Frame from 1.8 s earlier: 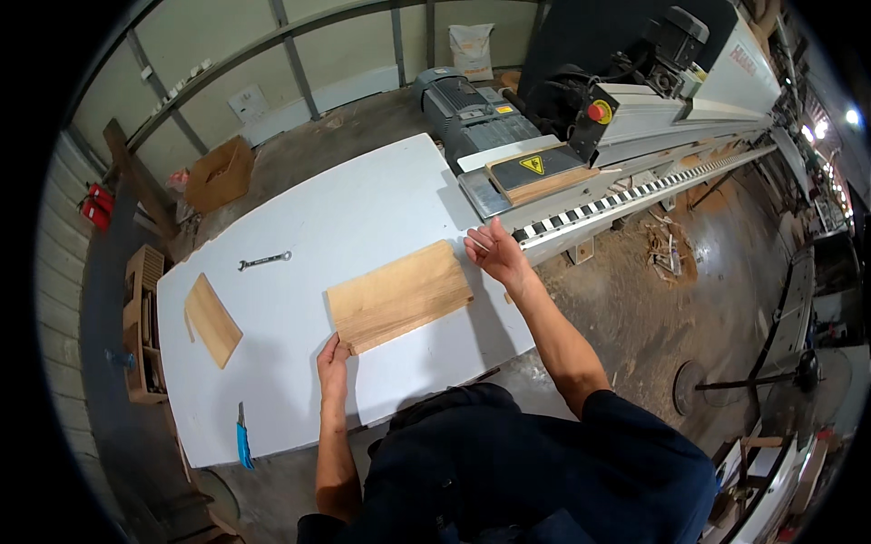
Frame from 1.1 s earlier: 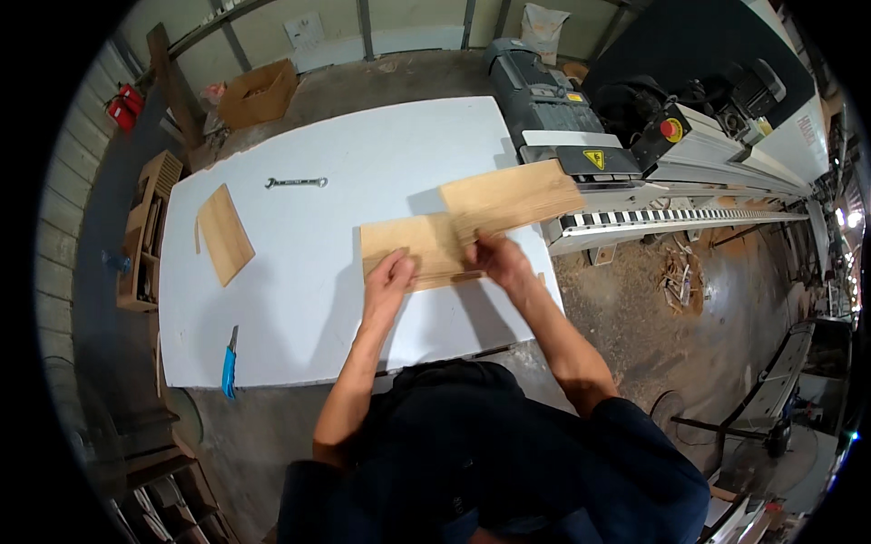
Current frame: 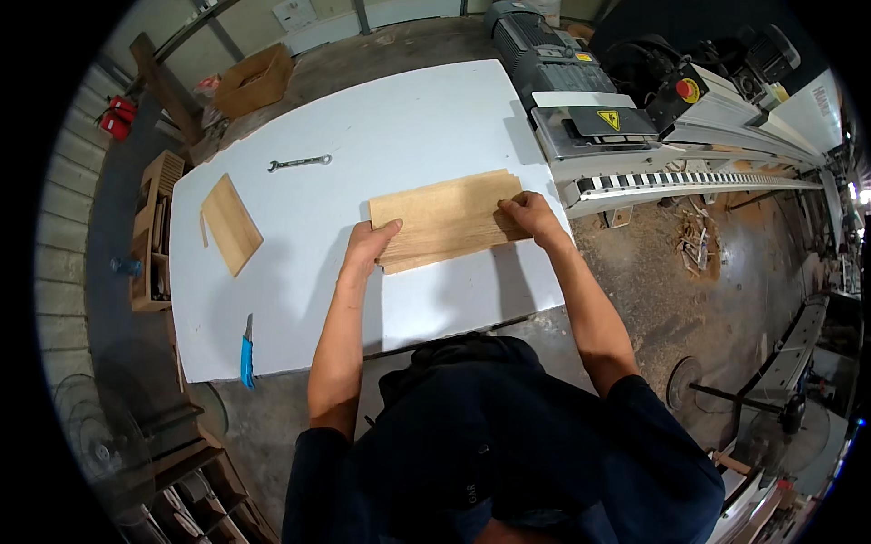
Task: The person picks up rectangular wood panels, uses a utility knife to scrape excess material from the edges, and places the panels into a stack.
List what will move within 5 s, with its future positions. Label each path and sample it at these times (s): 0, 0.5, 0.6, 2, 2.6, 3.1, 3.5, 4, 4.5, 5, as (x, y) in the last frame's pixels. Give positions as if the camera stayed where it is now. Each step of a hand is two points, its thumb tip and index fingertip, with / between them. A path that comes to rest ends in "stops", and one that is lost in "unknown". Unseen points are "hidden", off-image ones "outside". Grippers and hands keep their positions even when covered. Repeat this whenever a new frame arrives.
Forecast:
stack of wood panels: (446, 223) (437, 223) (437, 225) (385, 321) outside outside outside outside hidden hidden
left hand: (399, 220)/(392, 228) (386, 253)/(359, 230) (387, 257)/(357, 232) (363, 365)/(323, 336) outside outside outside outside outside outside
right hand: (501, 203)/(508, 209) (508, 221)/(517, 181) (510, 226)/(518, 184) (497, 239)/(483, 208) (231, 502)/(222, 489) outside unknown

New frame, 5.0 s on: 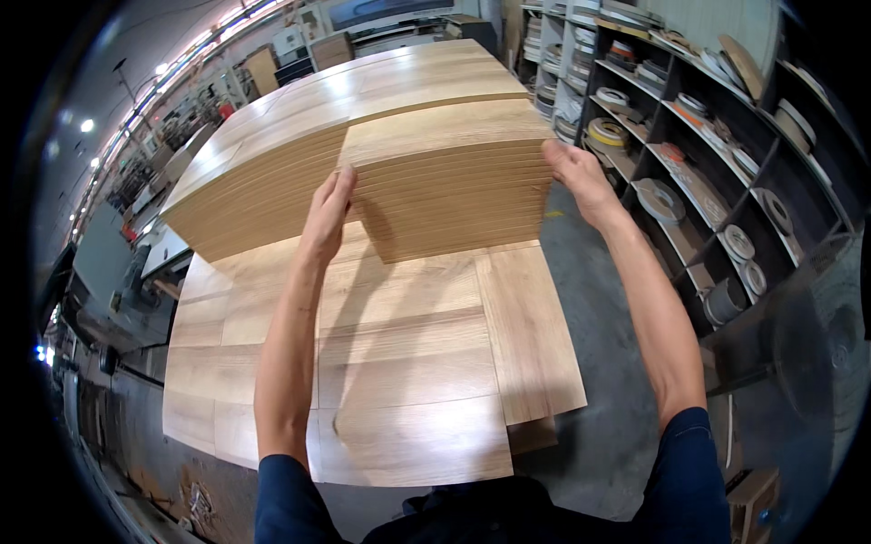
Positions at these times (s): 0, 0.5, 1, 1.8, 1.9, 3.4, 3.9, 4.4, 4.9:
stack of wood panels: (446, 141) (432, 142) (431, 141) (405, 153) (405, 153) (405, 153) (405, 153) (405, 153) hidden
rectangular wood panel: hidden hidden hidden hidden hidden outside outside (399, 469) (589, 525)
left hand: (346, 167)/(361, 170) (329, 151)/(362, 150) (315, 140)/(358, 137) (360, 211)/(394, 205) (366, 206)/(399, 201) outside outside (286, 454)/(308, 417) (576, 467)/(595, 450)
right hand: (547, 144)/(534, 145) (557, 121)/(529, 129) (558, 119)/(532, 128) (651, 415)/(637, 405) (656, 444)/(644, 435) outside outside outside/(503, 522) outside

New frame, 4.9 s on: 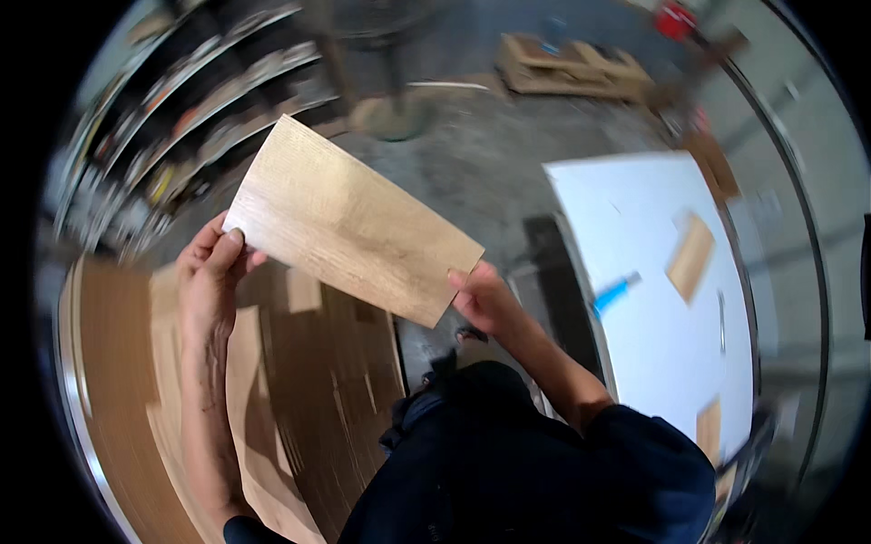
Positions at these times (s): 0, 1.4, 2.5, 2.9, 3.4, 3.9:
rectangular wood panel: (351, 220) (624, 357) (624, 361) (624, 360) (624, 362) hidden
blue utility knife: (614, 292) (573, 376) (590, 447) stops
left hand: (237, 231)/(246, 214) (575, 377)/(572, 366) (597, 442)/(597, 423) stops
right hand: (453, 281)/(437, 262) (612, 409)/(614, 388) (614, 380)/(629, 356) stops

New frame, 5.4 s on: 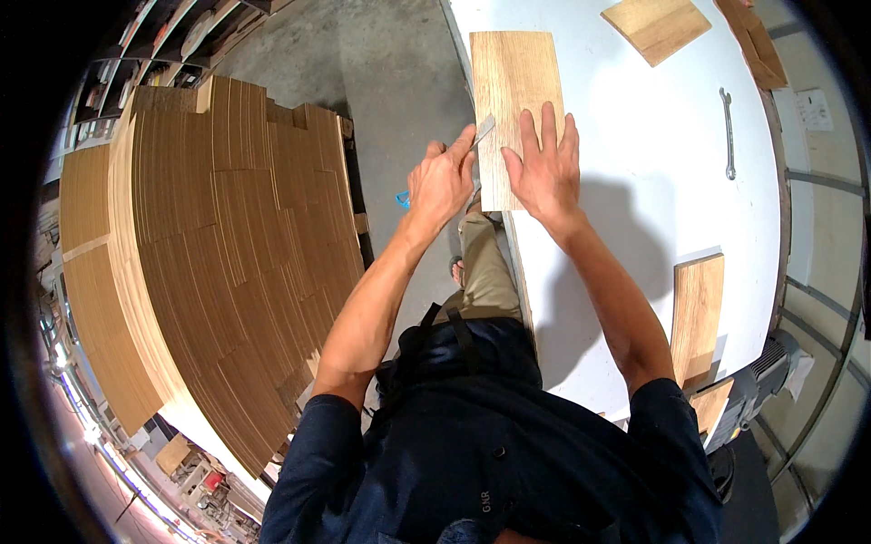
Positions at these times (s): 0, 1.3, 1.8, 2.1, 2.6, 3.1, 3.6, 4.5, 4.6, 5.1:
blue utility knife: (444, 162) (436, 65) (441, 81) (441, 79) (443, 128) (413, 47) (407, 56) (446, 264) (425, 199) (492, 24)
left hand: (468, 158)/(471, 130) (459, 56)/(463, 38) (471, 64)/(467, 68) (464, 65)/(466, 67) (454, 127)/(459, 119) (434, 44)/(451, 19) (434, 51)/(448, 25) (463, 268)/(493, 260) (449, 201)/(474, 179) (524, 41)/(543, 34)

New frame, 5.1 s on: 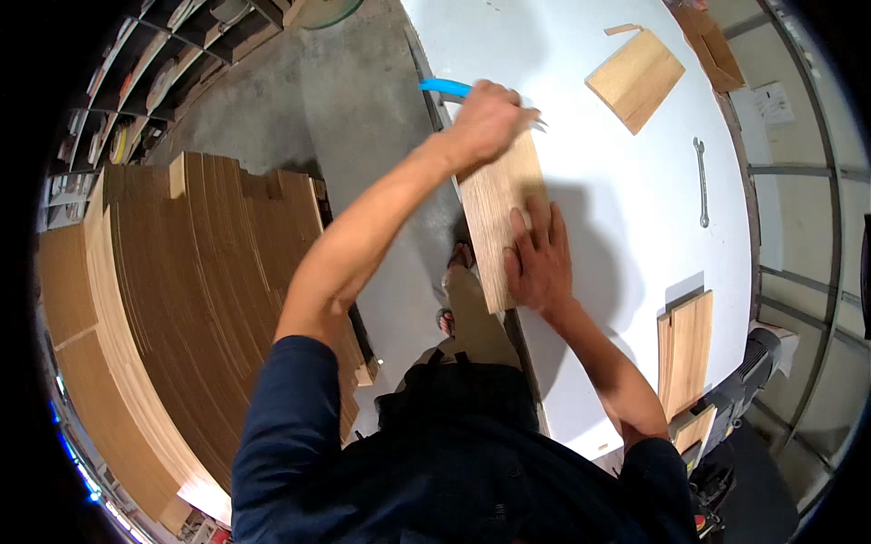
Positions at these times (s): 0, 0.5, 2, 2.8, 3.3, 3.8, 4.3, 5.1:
rectangular wood panel: (501, 211) (507, 208) (548, 242) (502, 203) (493, 199) stops
blue utility knife: (476, 98) (539, 94) (533, 96) (393, 242) (439, 281) (446, 298) (439, 270) (427, 232)
left hand: (512, 121)/(531, 112) (463, 153)/(464, 161) (538, 113)/(550, 93) (395, 214)/(408, 207) (463, 278)/(462, 245) (468, 292)/(465, 261) (459, 261)/(455, 230) (450, 222)/(446, 192)
right hand: (510, 251)/(519, 212) (515, 254)/(518, 216) (569, 250)/(581, 249) (470, 272)/(462, 237) (507, 220)/(513, 184) stops

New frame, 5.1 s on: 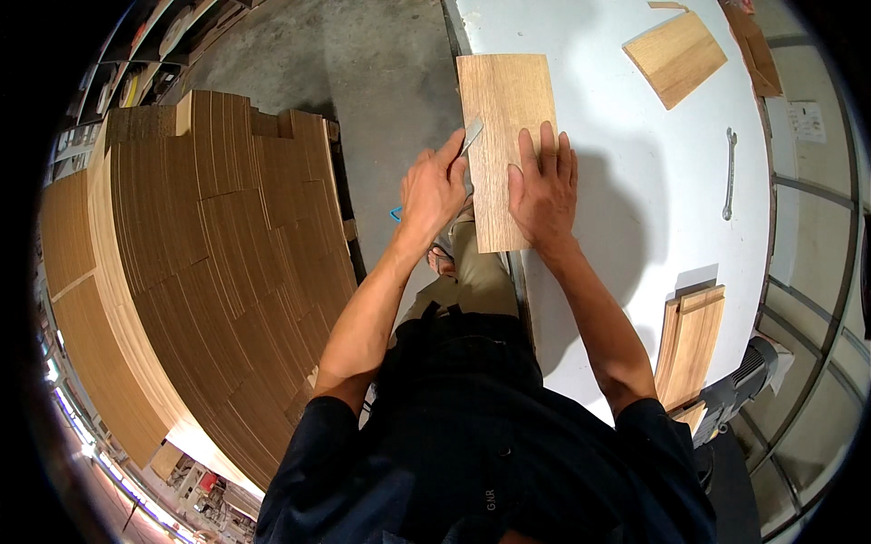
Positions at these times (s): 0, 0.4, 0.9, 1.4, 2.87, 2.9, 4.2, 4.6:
blue utility knife: (435, 171) (437, 180) (437, 167) (437, 152) (415, 85) (411, 82) (425, 72) (429, 215)
left hand: (460, 164)/(459, 134) (461, 174)/(459, 144) (461, 157)/(457, 128) (460, 143)/(456, 114) (440, 74)/(435, 53) (436, 72)/(430, 51) (439, 60)/(448, 34) (452, 233)/(481, 231)

